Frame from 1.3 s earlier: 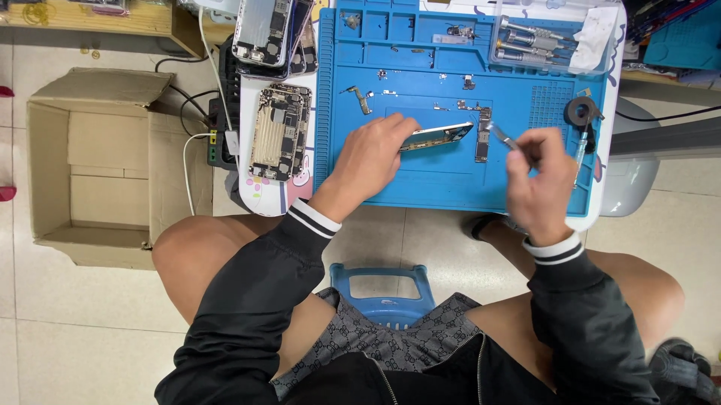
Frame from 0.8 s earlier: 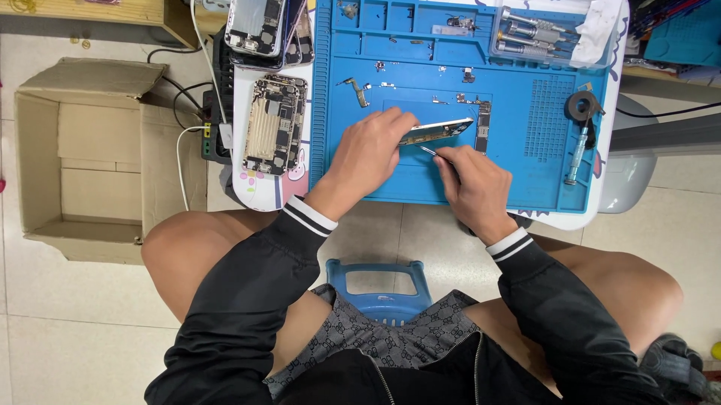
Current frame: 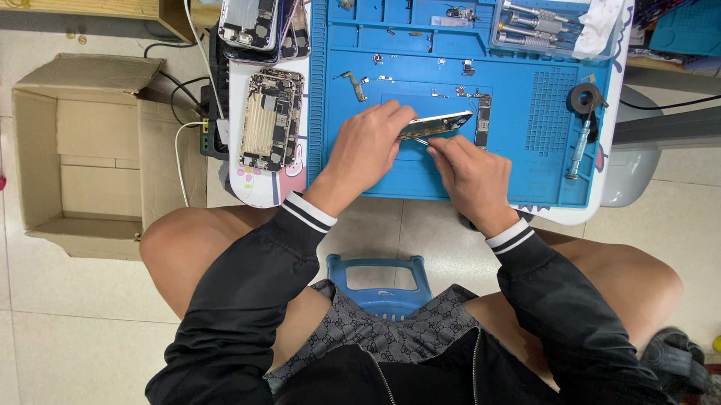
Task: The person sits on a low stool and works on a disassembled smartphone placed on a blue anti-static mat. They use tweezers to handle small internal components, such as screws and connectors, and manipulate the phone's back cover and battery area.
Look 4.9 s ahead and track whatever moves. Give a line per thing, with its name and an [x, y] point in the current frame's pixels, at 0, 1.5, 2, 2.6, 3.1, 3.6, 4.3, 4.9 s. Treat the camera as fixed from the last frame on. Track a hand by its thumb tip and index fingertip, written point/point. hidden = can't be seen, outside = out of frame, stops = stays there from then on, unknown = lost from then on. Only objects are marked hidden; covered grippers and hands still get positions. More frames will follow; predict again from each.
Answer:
open smartphone rear housing: [428, 126] [428, 124] [428, 123] [427, 123] [427, 121] [425, 118] [412, 115] [413, 114]
curved metal tweezers: [439, 151] [431, 141] [427, 142] [427, 142] [425, 141] [425, 142] [424, 153] [424, 152]
left hand: [394, 140]/[412, 121] [392, 134]/[407, 125] [392, 134]/[405, 125] [389, 135]/[407, 122] [392, 135]/[410, 114] [391, 129]/[413, 103] [388, 132]/[402, 89] [385, 134]/[402, 88]

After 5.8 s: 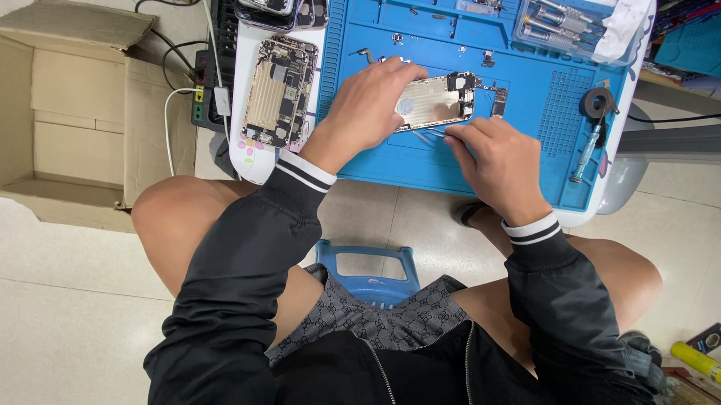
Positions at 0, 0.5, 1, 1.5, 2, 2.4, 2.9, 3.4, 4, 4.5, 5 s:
open smartphone rear housing: [430, 101] [430, 101] [429, 101] [428, 103] [433, 102] [428, 103] [419, 105] [418, 129] [442, 137] stops
curved metal tweezers: [446, 136] [444, 140] [448, 138] [464, 135] [473, 129] [487, 139] [431, 173] [425, 184] [506, 131] [506, 113] [555, 135]
tiny metal phone part: hidden hidden hidden hidden hidden [422, 164] hidden hidden hidden [472, 118] [476, 113]
left hand: [398, 122]/[422, 74] [398, 120]/[422, 74] [395, 119]/[418, 75] [401, 109]/[422, 75] [427, 128]/[429, 129] [400, 141]/[411, 98] [385, 133]/[408, 84] [381, 152]/[401, 119] [416, 163]/[433, 127] [474, 116]/[482, 113] [480, 111]/[488, 102]
right hand: [448, 134]/[450, 134] [444, 140]/[445, 137] [447, 136]/[449, 136] [465, 134]/[460, 136] [476, 125]/[461, 126] [483, 137]/[475, 135] [429, 179]/[427, 169] [428, 186]/[433, 173] [488, 132]/[483, 135] [477, 114]/[472, 115] [558, 133]/[535, 125]

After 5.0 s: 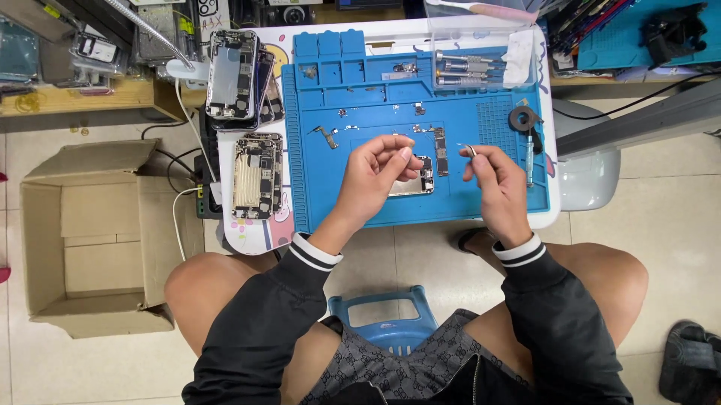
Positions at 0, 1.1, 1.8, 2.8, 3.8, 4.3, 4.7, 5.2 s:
curved metal tweezers: [474, 156] [497, 176] stops
tiny metal phone part: [409, 154] [410, 178] [397, 178] [392, 166] [407, 160] [378, 189] [375, 193] [373, 193]
left hand: [407, 153]/[413, 144] [404, 189]/[407, 162] [387, 181]/[396, 170] [378, 170]/[385, 167] [367, 176]/[373, 171] [361, 187]/[362, 182] stops
right hand: [478, 154]/[461, 151] [415, 182]/[410, 174] [398, 178]/[396, 173] [399, 166]/[393, 158] [414, 153]/[412, 156] [391, 187]/[382, 189] [385, 190]/[380, 192] [384, 193]/[379, 192]

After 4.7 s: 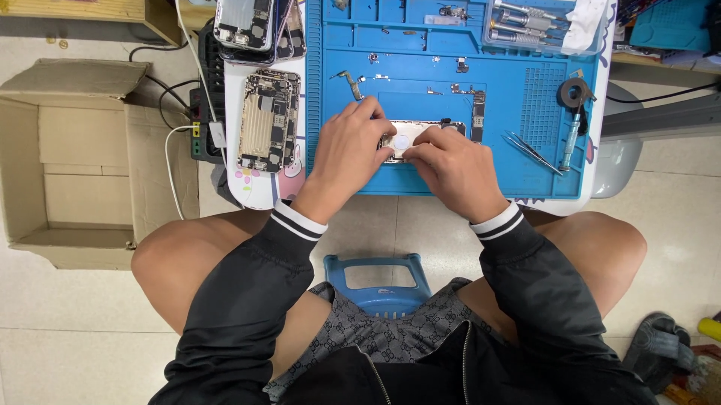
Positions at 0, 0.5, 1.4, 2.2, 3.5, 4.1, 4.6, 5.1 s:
left hand: [388, 151]/[389, 137] [387, 153]/[388, 139] [387, 153]/[389, 136] [386, 153]/[390, 135] [388, 165]/[393, 163] stops
right hand: [415, 155]/[409, 156] [412, 158]/[407, 156] [412, 162]/[404, 159] [410, 166]/[409, 160] [412, 164]/[412, 159] [411, 161]/[414, 157] [409, 165]/[416, 155] [438, 135]/[433, 134]

